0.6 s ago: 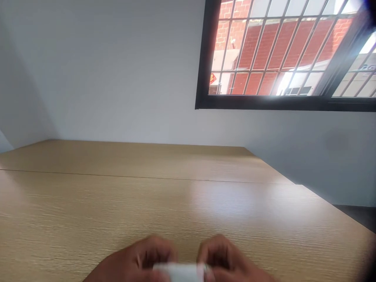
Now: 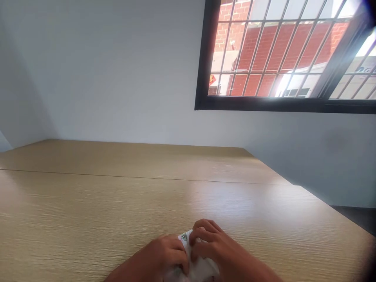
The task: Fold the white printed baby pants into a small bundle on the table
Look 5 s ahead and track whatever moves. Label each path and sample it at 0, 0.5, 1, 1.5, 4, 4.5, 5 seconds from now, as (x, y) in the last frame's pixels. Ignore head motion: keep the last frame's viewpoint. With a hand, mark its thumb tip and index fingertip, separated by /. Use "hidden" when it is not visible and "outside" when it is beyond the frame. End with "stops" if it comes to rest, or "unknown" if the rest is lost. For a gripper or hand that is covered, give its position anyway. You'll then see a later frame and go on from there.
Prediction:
white printed baby pants: (189, 262) (183, 248) (185, 250) (192, 256) hidden hidden (196, 224)
left hand: outside/(190, 279) (177, 278)/(186, 227) (170, 257)/(180, 241) (170, 227)/(175, 222) unknown
right hand: outside/(193, 267) (199, 262)/(185, 226) (198, 265)/(193, 255) (210, 213)/(210, 217) unknown

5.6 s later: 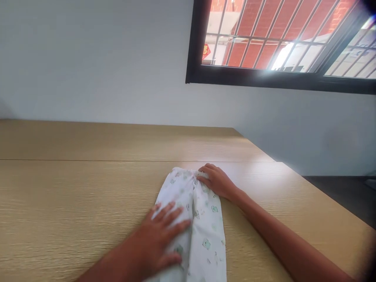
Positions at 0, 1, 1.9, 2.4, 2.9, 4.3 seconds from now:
white printed baby pants: (193, 226) (171, 183) (176, 182) (171, 205) (175, 217) (179, 207)
left hand: (178, 251)/(188, 219) (150, 203)/(163, 186) (119, 190)/(122, 193) (98, 170)/(103, 170) (132, 183)/(133, 185) (131, 195)/(132, 186)
right hand: (199, 175)/(199, 174) (204, 177)/(202, 176) (227, 207)/(212, 203) unknown

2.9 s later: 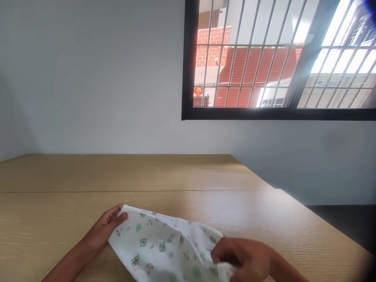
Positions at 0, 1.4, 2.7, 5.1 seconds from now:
white printed baby pants: (167, 249) (174, 241) (173, 238) (154, 256)
left hand: (130, 214)/(130, 216) (128, 227)/(130, 218) (189, 253)/(191, 221) unknown
right hand: outside/(228, 279) (217, 212)/(218, 209) (164, 249)/(164, 216) (165, 234)/(153, 227)

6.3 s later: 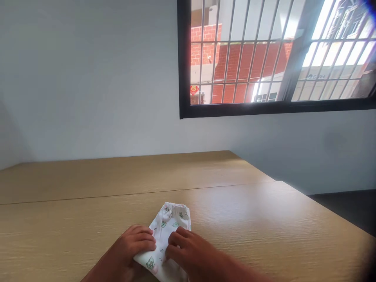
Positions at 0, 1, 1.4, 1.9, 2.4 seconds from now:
white printed baby pants: (167, 237) (160, 246) (158, 256) (158, 259) (154, 276)
left hand: (147, 255)/(159, 252) (155, 238)/(153, 228) (157, 238)/(160, 232) (157, 237)/(160, 238) (157, 245)/(160, 250)
right hand: (177, 274)/(169, 263) (190, 246)/(172, 225) (177, 251)/(163, 233) (177, 254)/(160, 236) outside/(156, 258)

